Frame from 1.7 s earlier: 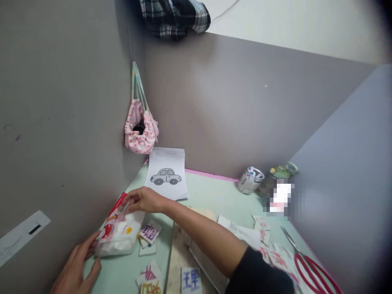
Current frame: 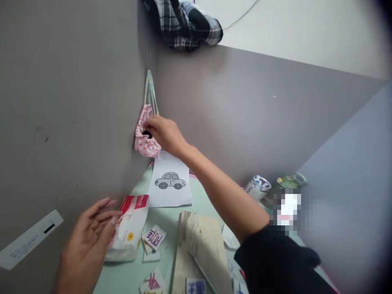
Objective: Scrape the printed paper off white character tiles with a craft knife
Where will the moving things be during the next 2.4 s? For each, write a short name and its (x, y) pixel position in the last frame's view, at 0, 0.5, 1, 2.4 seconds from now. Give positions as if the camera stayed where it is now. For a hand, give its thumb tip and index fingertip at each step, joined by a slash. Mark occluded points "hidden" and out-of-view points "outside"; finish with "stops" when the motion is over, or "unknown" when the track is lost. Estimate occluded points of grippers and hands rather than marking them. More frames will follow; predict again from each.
red and white tissue pack: (129, 227) (128, 225) (132, 224) (148, 177)
left hand: (115, 214)/(107, 199) (114, 237)/(109, 218) (128, 237)/(125, 214) (152, 192)/(152, 182)
right hand: (152, 127)/(143, 128) (149, 126)/(148, 129) (146, 132)/(146, 129) (182, 171)/(184, 170)

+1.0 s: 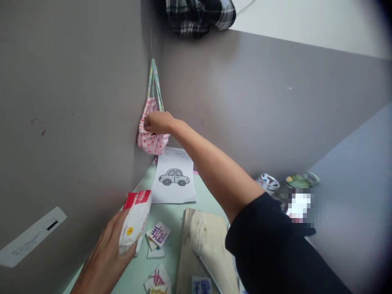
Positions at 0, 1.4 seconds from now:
red and white tissue pack: (135, 220) (152, 174)
left hand: (132, 234)/(128, 210) (155, 189)/(155, 178)
right hand: (149, 127)/(149, 124) (186, 168)/(187, 167)

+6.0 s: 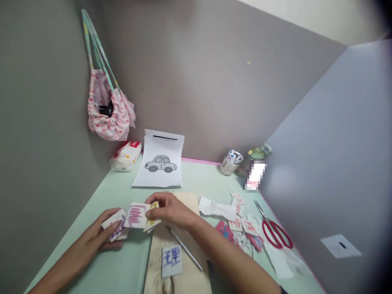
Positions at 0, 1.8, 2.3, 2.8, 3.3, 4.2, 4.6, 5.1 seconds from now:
silver craft knife: (186, 250) (190, 244) (204, 235) (276, 258) (271, 261) (256, 245) (275, 242) (229, 212)
white tile with blue-purple 理 character: (172, 260) (172, 260) (172, 254) (176, 243) (177, 246) (179, 252) stops
stack of white tiles with purple character: (116, 225) (113, 176) stops
bunch of white tiles with yellow and pink characters: (146, 216) (130, 176) stops
stack of pink and white tiles with blue characters: (233, 235) (233, 235) (233, 235) (233, 235) (248, 255) (249, 255) (261, 251) (218, 223)
left hand: (119, 220)/(121, 211) (134, 175)/(124, 165) (166, 265)/(170, 243) (171, 253)/(173, 232) (207, 256)/(211, 246) (228, 237)/(227, 230) (230, 235)/(225, 230) (212, 229)/(209, 213)
right hand: (143, 218)/(145, 211) (193, 266)/(191, 253) (211, 246)/(206, 245) (268, 275)/(266, 263) (265, 279)/(270, 284) (243, 262)/(249, 258) (260, 254)/(253, 241) (214, 227)/(213, 218)

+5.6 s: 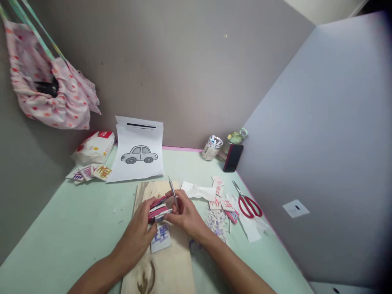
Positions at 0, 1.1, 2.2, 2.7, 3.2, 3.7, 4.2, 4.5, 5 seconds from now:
silver craft knife: (174, 194) (161, 189) (234, 202) (236, 206) (216, 209) (225, 179) (223, 179) (237, 177) (206, 199)
stack of pink and white tiles with blue characters: (159, 210) (150, 201) hidden hidden (68, 196) stops
bunch of tiles with red characters: (229, 209) (229, 209) (230, 207) (232, 210) (214, 216) (186, 222) (184, 220) (180, 213) (179, 224)
white tiles with red characters: (217, 185) (217, 185) (217, 185) (217, 185) (217, 185) (220, 182) (217, 184) (224, 182) (185, 211)
left hand: (158, 219)/(159, 199) (146, 211)/(144, 182) unknown
right hand: (164, 216)/(166, 196) (150, 205)/(156, 197) (228, 209)/(225, 194) (232, 218)/(231, 200) (211, 231)/(213, 192) (218, 182)/(220, 173) (219, 187)/(221, 175) (222, 182)/(224, 174) (197, 201)/(199, 202)

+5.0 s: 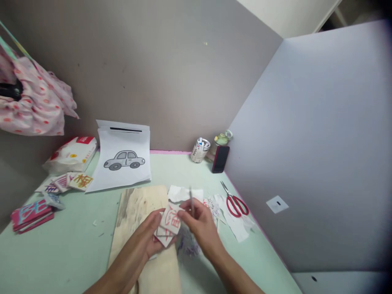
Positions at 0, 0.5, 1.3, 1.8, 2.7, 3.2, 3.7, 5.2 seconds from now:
silver craft knife: (192, 203) (205, 198) (206, 198) (208, 198) (228, 184) (147, 183) hidden (153, 230)
bunch of tiles with red characters: (165, 232) (68, 196) (58, 184) stops
white tiles with red characters: (171, 217) (73, 190) (64, 176) (64, 176) (64, 176) (64, 176) hidden hidden
single white tile with red character: (203, 206) (202, 207) (203, 207) (203, 209) (220, 197) (135, 208) hidden hidden
left hand: (162, 214)/(168, 207) (71, 187)/(60, 180) (48, 173)/(36, 160) (36, 234)/(15, 217) (104, 241)/(105, 218) (53, 282)/(46, 252) (87, 268)/(100, 246) (124, 223)/(124, 204)
right hand: (183, 206)/(185, 206) (205, 207)/(202, 192) (207, 206)/(203, 195) (205, 206)/(203, 202) (220, 193)/(219, 185) (137, 200)/(142, 195) unknown

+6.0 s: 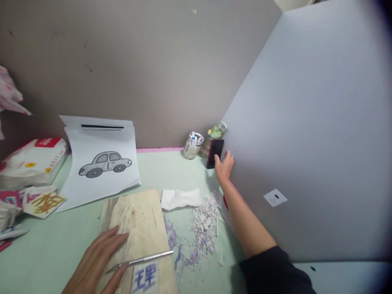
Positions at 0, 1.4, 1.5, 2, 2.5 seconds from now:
silver craft knife: (142, 261) (142, 261) (142, 261) (141, 260) (160, 251)
left hand: (119, 263)/(124, 237) (118, 267)/(121, 239) (117, 269)/(121, 240) outside/(133, 282) outside/(139, 266)
right hand: (216, 155)/(224, 150) (192, 180)/(190, 187) (173, 216)/(173, 216) (156, 257)/(150, 257) (179, 252)/(174, 257)

